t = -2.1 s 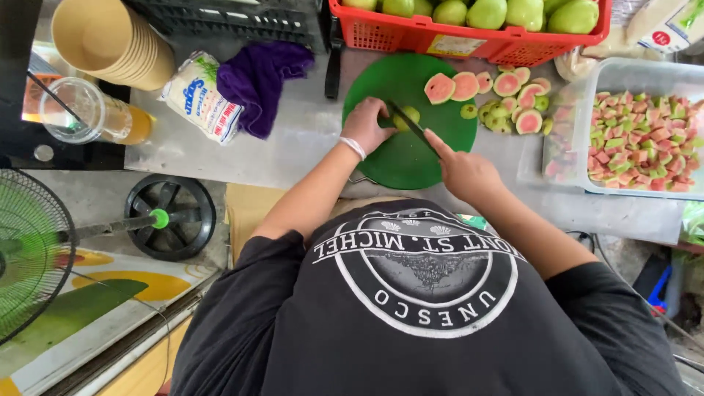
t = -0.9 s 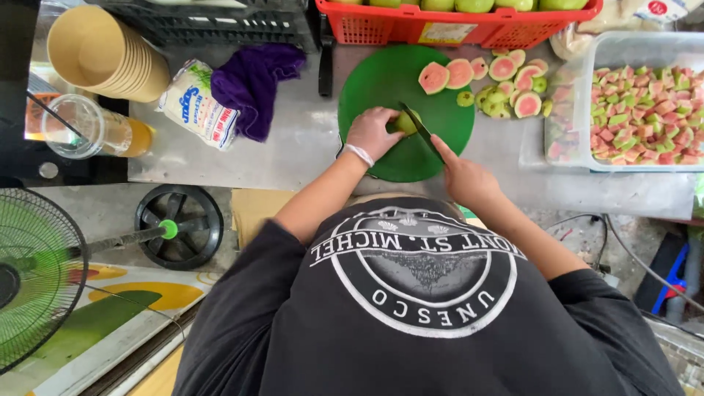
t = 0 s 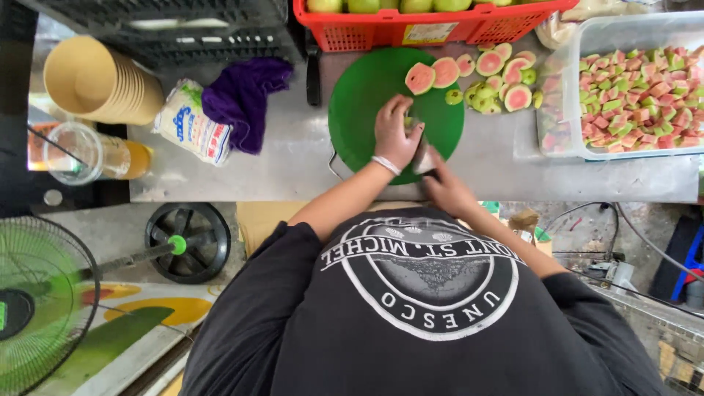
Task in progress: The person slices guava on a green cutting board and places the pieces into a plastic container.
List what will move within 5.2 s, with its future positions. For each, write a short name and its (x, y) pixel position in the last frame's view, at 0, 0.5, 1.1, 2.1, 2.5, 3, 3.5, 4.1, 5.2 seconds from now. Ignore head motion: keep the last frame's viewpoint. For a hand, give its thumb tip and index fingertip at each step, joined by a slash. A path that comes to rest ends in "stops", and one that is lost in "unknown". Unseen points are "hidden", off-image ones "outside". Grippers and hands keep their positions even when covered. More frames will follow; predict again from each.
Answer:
kitchen knife with black handle: (424, 157) (515, 154) (629, 137) (443, 137) (420, 142) (419, 143) (417, 143) (422, 140) (476, 120)
green-skinned guava piece: (411, 123) (538, 84) hidden hidden hidden hidden hidden hidden hidden
thick pink guava slice: (419, 78) (419, 78) (419, 78) (419, 78) (401, 121) (398, 121) (403, 123) (402, 124) (378, 119)
left hand: (418, 125)/(409, 101) (544, 88)/(554, 73) (408, 121)/(419, 106) (375, 144)/(357, 130) (400, 144)/(385, 113) (407, 140)/(387, 114) (405, 139)/(387, 118) (402, 139)/(387, 118) (434, 141)/(440, 109)
right hand: (429, 180)/(432, 148) (507, 173)/(529, 133) (609, 196)/(618, 163) (456, 178)/(457, 138) (433, 181)/(429, 145) (433, 185)/(426, 149) (437, 187)/(416, 151) (442, 182)/(427, 146) (478, 169)/(477, 137)

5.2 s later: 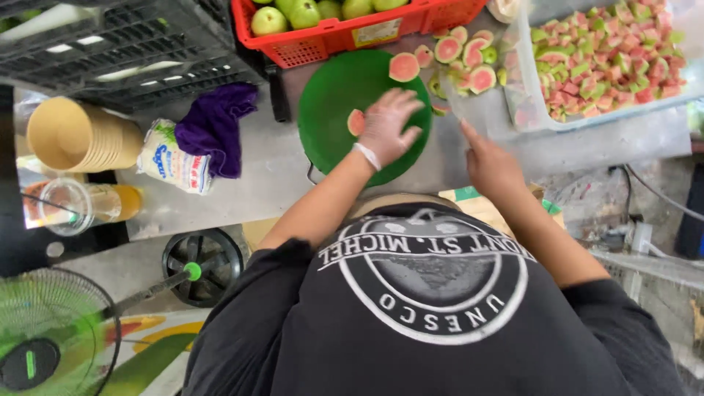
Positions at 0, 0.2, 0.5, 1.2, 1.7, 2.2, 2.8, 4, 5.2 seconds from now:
kitchen knife with black handle: (455, 107) (404, 128) (374, 124) (460, 120) (392, 133) (427, 108) (396, 132) (417, 135) (468, 104)
thick pink guava slice: (357, 122) (363, 116) (361, 118) (378, 123) (380, 122) (385, 121) (372, 119) (374, 115) hidden
round guava slice with green skin: (404, 67) (404, 67) (404, 67) (404, 67) (404, 67) (404, 67) (404, 67) (404, 67) (370, 124)
left hand: (417, 135)/(418, 102) (367, 126)/(351, 100) (365, 130)/(353, 116) (377, 139)/(367, 116) (375, 134)/(360, 112) (398, 134)/(370, 109) (385, 138)/(362, 105) (383, 131)/(365, 93) (372, 145)/(371, 119)
right hand: (465, 156)/(459, 124) (427, 170)/(418, 135) (401, 160)/(385, 131) (470, 150)/(477, 116) (413, 164)/(401, 131) (438, 147)/(439, 111) (424, 170)/(413, 139) (430, 161)/(425, 131) (482, 150)/(481, 116)

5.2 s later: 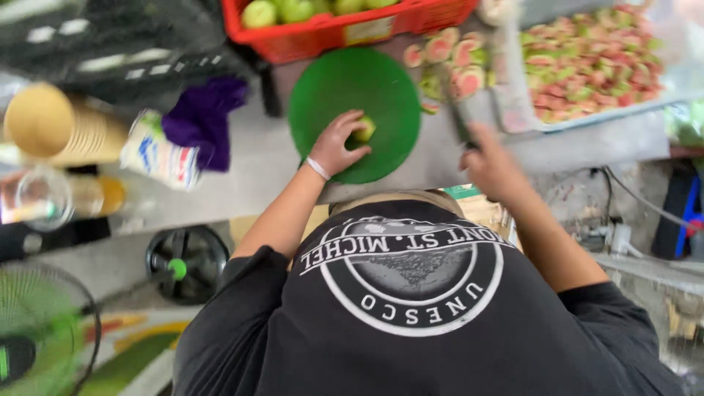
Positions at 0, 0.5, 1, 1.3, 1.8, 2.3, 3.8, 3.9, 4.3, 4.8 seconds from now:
kitchen knife with black handle: (456, 110) (386, 127) (384, 116) (372, 127) (409, 120) (384, 126) (412, 156) (433, 150) outside (519, 95)
round guava slice with green skin: (362, 129) (362, 120) (371, 118) (370, 114) (367, 115) (366, 128) (403, 112) (433, 96) hidden hidden
left hand: (364, 149)/(362, 124) (370, 137)/(353, 110) (364, 135)/(354, 118) (361, 131)/(350, 120) (370, 132)/(367, 104) (361, 143)/(352, 119) (409, 108)/(407, 92) (442, 98)/(440, 79) outside outside
right hand: (470, 155)/(469, 122) (409, 162)/(397, 128) (407, 157)/(394, 123) (398, 164)/(384, 130) (424, 156)/(421, 118) (409, 164)/(395, 130) (409, 168)/(411, 133) (432, 162)/(442, 124) (660, 163)/outside (503, 153)/(540, 99)

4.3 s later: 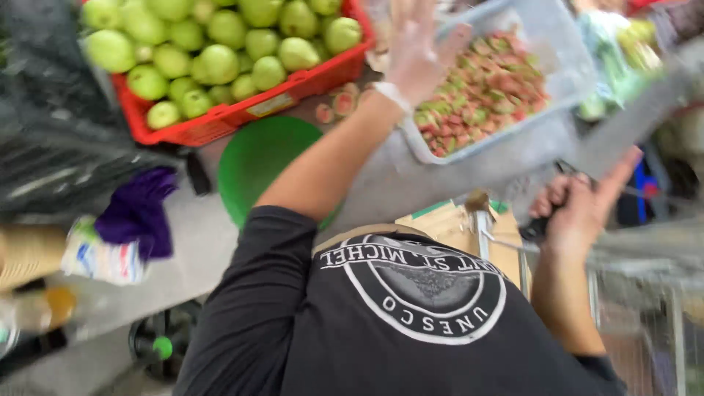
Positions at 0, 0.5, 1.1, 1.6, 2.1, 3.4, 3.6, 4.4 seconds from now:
kitchen knife with black handle: (611, 137) (442, 133) (367, 171) (315, 156) (304, 159) (317, 169) (329, 170) (370, 120)
whole green guava: hidden hidden (254, 129) (295, 159) (293, 159) (289, 160) (288, 168) (305, 156)
left hand: (463, 32)/outside (169, 22)/outside (255, 152)/(243, 110) (307, 176)/(284, 143) (305, 176)/(282, 153) (300, 171)/(278, 148) (299, 178)/(284, 151) (309, 165)/(294, 146)
right hand: (577, 182)/(634, 159) (437, 185)/(461, 135) (387, 207)/(379, 170) (345, 190)/(327, 159) (338, 184)/(314, 159) (337, 192)/(321, 162) (349, 189)/(334, 159) (379, 157)/(380, 122)

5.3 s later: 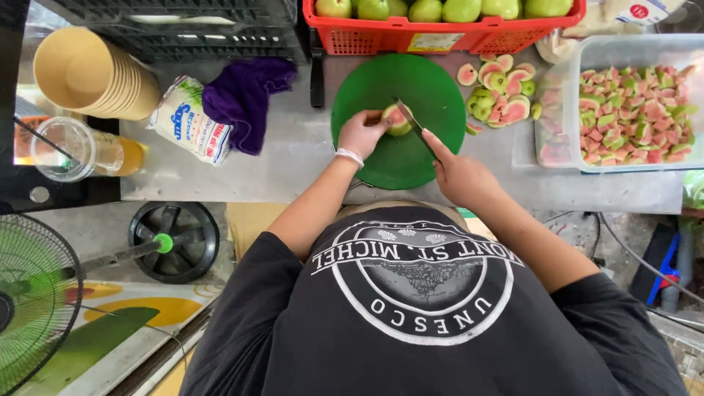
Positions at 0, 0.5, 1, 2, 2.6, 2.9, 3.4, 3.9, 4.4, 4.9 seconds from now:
kitchen knife with black handle: (414, 122) (419, 115) (413, 125) (430, 131) (409, 138) (435, 138) (408, 141) (431, 148) (414, 161) (460, 139)
whole green guava: (397, 119) (401, 116) (401, 112) (389, 120) (397, 126) (386, 125) (396, 132) (391, 128) (404, 129) (463, 110)
pink guava slice: hidden (425, 94) (425, 94) (425, 85) (436, 80) stops
left hand: (389, 119)/(380, 115) (395, 119)/(384, 116) (393, 119)/(384, 116) (398, 123)/(391, 105) (381, 129)/(408, 115) (390, 136)/(388, 112) (389, 144)/(381, 131) (385, 142)/(379, 121) (395, 141)/(404, 119) (405, 148)/(409, 119)
right hand: (437, 165)/(428, 130) (439, 159)/(434, 122) (427, 158)/(420, 124) (439, 159)/(437, 124) (432, 171)/(418, 139) (453, 178)/(448, 141) (432, 175)/(419, 142) (443, 181)/(442, 144) (424, 180)/(419, 149) (473, 177)/(474, 135)

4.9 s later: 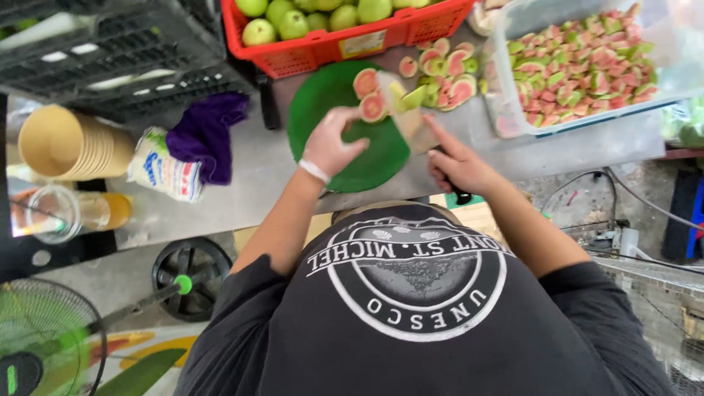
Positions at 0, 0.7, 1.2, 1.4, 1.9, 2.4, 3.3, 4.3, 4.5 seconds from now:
kitchen knife with black handle: (412, 125) (636, 76) (621, 110) (612, 100) (443, 139) (378, 126) (396, 105) (410, 115) (414, 115)
pink guava slice: (373, 107) (373, 107) (373, 107) (375, 108) (379, 110) (362, 121) (369, 118) (382, 116) (384, 121)
left hand: (363, 145)/(359, 116) (518, 69)/(521, 25) (425, 90)/(424, 85) (498, 45)/(503, 9) (390, 121)/(373, 92) (367, 138)/(350, 119) (364, 134)/(366, 91) (382, 133)/(378, 105) (382, 140)/(376, 113)
right hand: (432, 159)/(426, 118) (600, 146)/(626, 108) (591, 173)/(613, 142) (583, 161)/(608, 132) (459, 176)/(459, 144) (406, 159)/(389, 129) (420, 149)/(411, 110) (428, 148)/(420, 113) (433, 152)/(425, 117)

